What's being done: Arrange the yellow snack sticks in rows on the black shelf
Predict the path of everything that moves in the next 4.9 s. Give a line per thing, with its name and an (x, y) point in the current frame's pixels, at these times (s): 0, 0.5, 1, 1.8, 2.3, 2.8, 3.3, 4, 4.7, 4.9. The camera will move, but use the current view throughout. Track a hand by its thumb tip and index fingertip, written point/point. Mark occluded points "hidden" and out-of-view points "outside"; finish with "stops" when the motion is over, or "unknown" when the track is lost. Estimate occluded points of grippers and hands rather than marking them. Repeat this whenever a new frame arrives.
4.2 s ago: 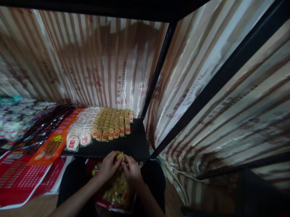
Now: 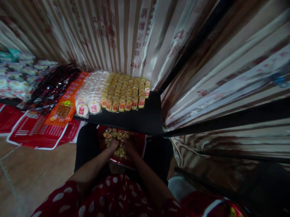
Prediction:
yellow wrapped snack stick: hidden hidden (122, 140) (128, 140) (139, 129) (146, 120) (157, 99) (149, 95) stops
right hand: (122, 144)/(120, 139) (122, 143)/(119, 137) (126, 142)/(123, 135) (130, 137)/(130, 131) (140, 131)/(143, 125) (145, 123)/(148, 114) unknown

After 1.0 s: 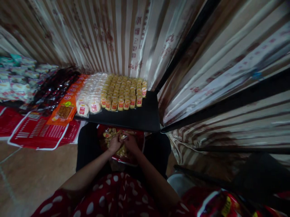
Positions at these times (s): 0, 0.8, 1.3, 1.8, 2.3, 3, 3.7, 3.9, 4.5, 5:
yellow wrapped snack stick: (122, 138) (127, 136) (138, 126) (143, 116) (153, 97) (146, 94) stops
left hand: (122, 140)/(121, 134) (130, 126)/(128, 134) (133, 126)/(132, 124) (143, 116)/(146, 109) (151, 106)/(153, 101) (142, 109)/(145, 104) (142, 110)/(145, 105) (143, 111)/(146, 105) (141, 119)/(145, 116) (129, 145)/(133, 142)
right hand: (126, 140)/(122, 133) (129, 133)/(130, 128) (139, 127)/(141, 122) (143, 120)/(145, 111) unknown

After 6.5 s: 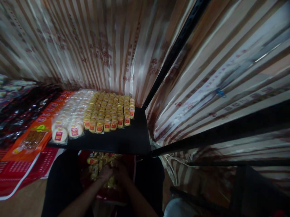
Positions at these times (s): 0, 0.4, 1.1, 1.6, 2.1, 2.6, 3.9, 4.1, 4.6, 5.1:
yellow wrapped snack stick: hidden (111, 168) (116, 161) (120, 155) (132, 143) (139, 124) (132, 116) stops
left hand: (112, 169)/(113, 167) (110, 167)/(112, 167) (111, 154)/(113, 161) (116, 156)/(116, 156) (128, 151)/(127, 150) (131, 136)/(132, 128) (129, 133)/(131, 125) (129, 133)/(131, 126) (129, 134)/(131, 128) (128, 144)/(130, 143)
right hand: (116, 170)/(112, 161) (116, 174)/(111, 163) (118, 168)/(117, 162) (125, 162)/(126, 154) (133, 148)/(133, 143) (141, 125)/(142, 121) (133, 119)/(133, 117) (134, 119)/(134, 116) (134, 119)/(137, 115) (131, 147)/(129, 140)

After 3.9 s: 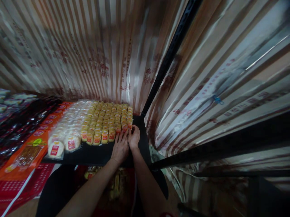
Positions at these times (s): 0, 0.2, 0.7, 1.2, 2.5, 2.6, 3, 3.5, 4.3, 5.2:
yellow wrapped snack stick: hidden hidden hidden hidden hidden hidden (115, 181) (118, 179) (120, 168) (129, 150)
left hand: (128, 143)/(129, 135) (128, 143)/(129, 135) (127, 145)/(129, 138) (126, 156)/(128, 154) unknown
right hand: (131, 128)/(131, 126) (132, 128)/(132, 125) (132, 129)/(135, 124) (129, 159)/(126, 152) (114, 186)/(112, 176) (114, 186)/(113, 176) (121, 182)/(119, 175) (121, 173)/(119, 168) (125, 169)/(125, 159) (131, 154)/(132, 147)

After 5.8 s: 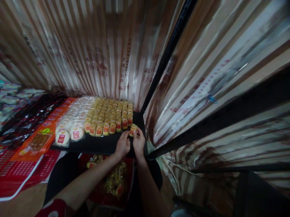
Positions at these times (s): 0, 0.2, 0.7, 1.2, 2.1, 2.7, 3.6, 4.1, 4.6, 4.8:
yellow wrapped snack stick: (133, 130) (130, 128) (130, 122) stops
yellow wrapped snack stick: hidden hidden hidden hidden hidden hidden (122, 161) (128, 149) (135, 125) (138, 117)
left hand: (128, 140)/(131, 132) (124, 142)/(128, 132) (123, 142)/(127, 133) (123, 141)/(128, 135) (123, 191)/(123, 189) (122, 198)/(125, 195) (120, 169)/(119, 161) (127, 156)/(124, 151) (130, 130)/(131, 120) (133, 118)/(135, 111)
right hand: (135, 131)/(136, 127) (132, 129)/(133, 125) (128, 129)/(129, 125) (127, 131)/(127, 129) (121, 182)/(119, 177) (120, 187)/(119, 185) (129, 164)/(127, 156) (128, 153)/(129, 147) unknown

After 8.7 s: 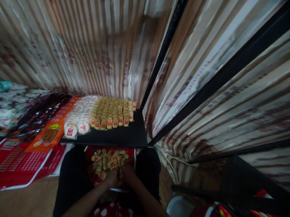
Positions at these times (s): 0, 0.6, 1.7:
yellow wrapped snack stick: hidden (121, 157) (137, 126)

